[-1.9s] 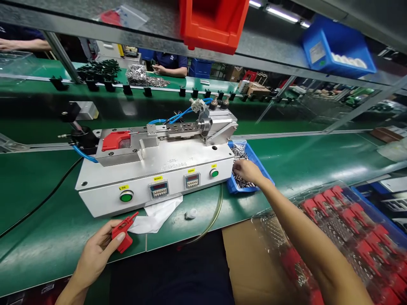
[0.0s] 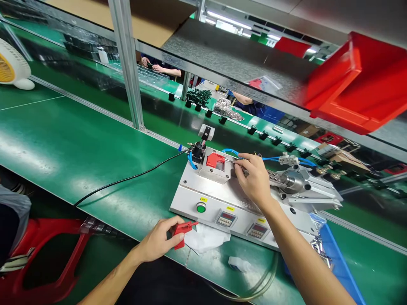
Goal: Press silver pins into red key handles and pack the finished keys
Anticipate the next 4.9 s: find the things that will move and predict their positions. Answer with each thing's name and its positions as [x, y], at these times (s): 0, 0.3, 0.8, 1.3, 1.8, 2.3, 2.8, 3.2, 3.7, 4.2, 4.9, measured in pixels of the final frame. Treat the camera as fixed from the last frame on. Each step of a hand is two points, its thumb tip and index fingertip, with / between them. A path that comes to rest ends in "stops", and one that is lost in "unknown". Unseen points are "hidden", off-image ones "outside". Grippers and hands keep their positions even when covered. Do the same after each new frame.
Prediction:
red key handle: [214, 159] [214, 159] [214, 161] [214, 160] [223, 147] [248, 190] [248, 199] stops
red key handle: [181, 232] [182, 232] [181, 232] [181, 232] [181, 231] [181, 232] [180, 230] [175, 226] [190, 209] [227, 163] [224, 162]
left hand: [183, 233]/[184, 232] [183, 233]/[185, 232] [183, 232]/[185, 232] [183, 234]/[186, 232] [183, 233]/[185, 231] [183, 232]/[185, 231] [183, 230]/[184, 226] [182, 227]/[184, 215] [198, 212]/[199, 199] [226, 164]/[228, 159] [223, 165]/[219, 161]
right hand: [237, 164]/[231, 165] [236, 166]/[228, 163] [221, 161]/[216, 158] [221, 160]/[217, 160] [226, 151]/[224, 151] [256, 188]/[252, 187] [259, 200]/[252, 199] [260, 205]/[253, 193] [260, 206]/[252, 197] stops

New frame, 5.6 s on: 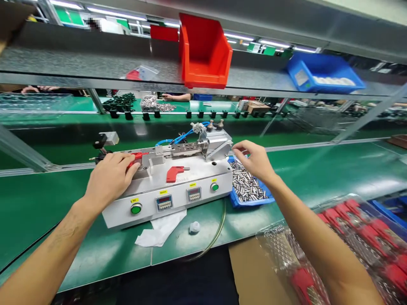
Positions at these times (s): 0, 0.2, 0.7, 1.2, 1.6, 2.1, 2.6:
red key handle: [135, 159] [136, 161] [135, 160] [136, 155] [133, 148] [131, 144] [134, 149]
silver pin: hidden hidden [241, 164] [195, 163] [143, 145] [144, 142] [146, 146]
left hand: [137, 162]/[137, 159] [138, 163]/[136, 159] [137, 163]/[136, 159] [138, 160]/[135, 156] [140, 155]/[133, 153] [141, 150]/[131, 150] [141, 156]/[132, 153]
right hand: [233, 148]/[229, 150] [236, 173]/[237, 175] [239, 166]/[239, 166] [191, 164]/[194, 160] [145, 144]/[143, 147] [144, 142]/[145, 144] [147, 143]/[146, 145]

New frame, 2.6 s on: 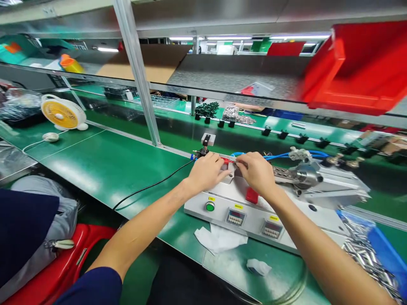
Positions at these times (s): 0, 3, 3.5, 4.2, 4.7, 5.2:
red key handle: [225, 162] [227, 154] [226, 155] [218, 166] stops
left hand: [229, 170]/[221, 164] [232, 164]/[223, 162] [227, 164]/[220, 159] [215, 188]/[219, 178] [210, 205]/[213, 208] [211, 206]/[215, 209]

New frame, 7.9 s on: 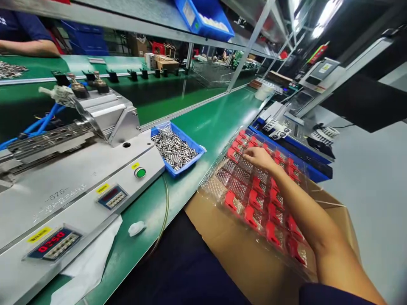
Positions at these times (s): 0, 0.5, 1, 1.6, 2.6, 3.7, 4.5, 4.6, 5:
red key handle: [233, 154] [232, 154] [190, 173] outside outside outside [73, 298] [78, 294] [75, 283]
small white glue bottle: [137, 228] [137, 228] [137, 228] [129, 217] [132, 233] [131, 235] [133, 216] stops
right hand: [243, 153]/[241, 156] [228, 151]/[234, 157] [193, 172]/[193, 173] [123, 226]/[118, 217] [111, 248]/[121, 248] [110, 250]/[121, 250] [133, 219]/[122, 222] [137, 219]/[123, 219] [157, 165]/[155, 167]

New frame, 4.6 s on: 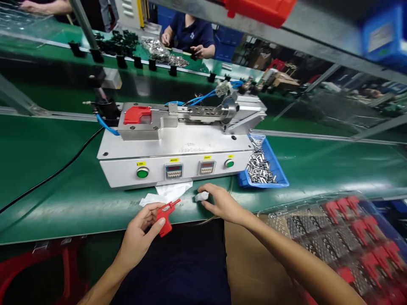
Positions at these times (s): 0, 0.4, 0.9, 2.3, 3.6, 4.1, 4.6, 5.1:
red key handle: [165, 217] [163, 208] stops
left hand: [164, 214]/[164, 205] [163, 205]/[163, 197] [161, 207]/[162, 199] stops
right hand: [205, 202]/[197, 193] [250, 175]/[244, 175] [257, 167]/[251, 164] [259, 169]/[252, 169] [247, 166]/[249, 166] stops

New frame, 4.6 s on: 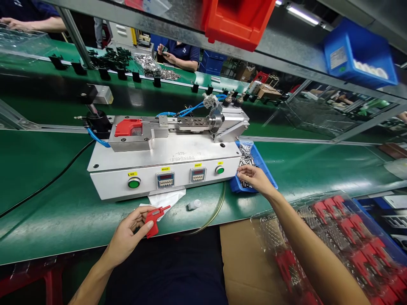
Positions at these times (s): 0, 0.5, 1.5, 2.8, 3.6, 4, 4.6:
red key handle: [153, 220] [153, 220] [154, 221] [154, 221] [155, 222] [154, 221] [145, 212]
silver pin: [238, 172] [238, 172] [239, 172] [239, 172] [241, 169] [240, 172] [249, 157]
left hand: [152, 218]/[155, 208] [152, 217]/[155, 208] [153, 219]/[155, 209] [153, 219]/[156, 209] [154, 220]/[156, 210] [153, 220]/[156, 210] [143, 209]/[148, 200]
right hand: [234, 173]/[236, 172] [234, 173]/[237, 172] [235, 173]/[236, 173] [234, 171]/[237, 173] [237, 168]/[240, 169] [236, 172]/[238, 170] [246, 156]/[249, 158]

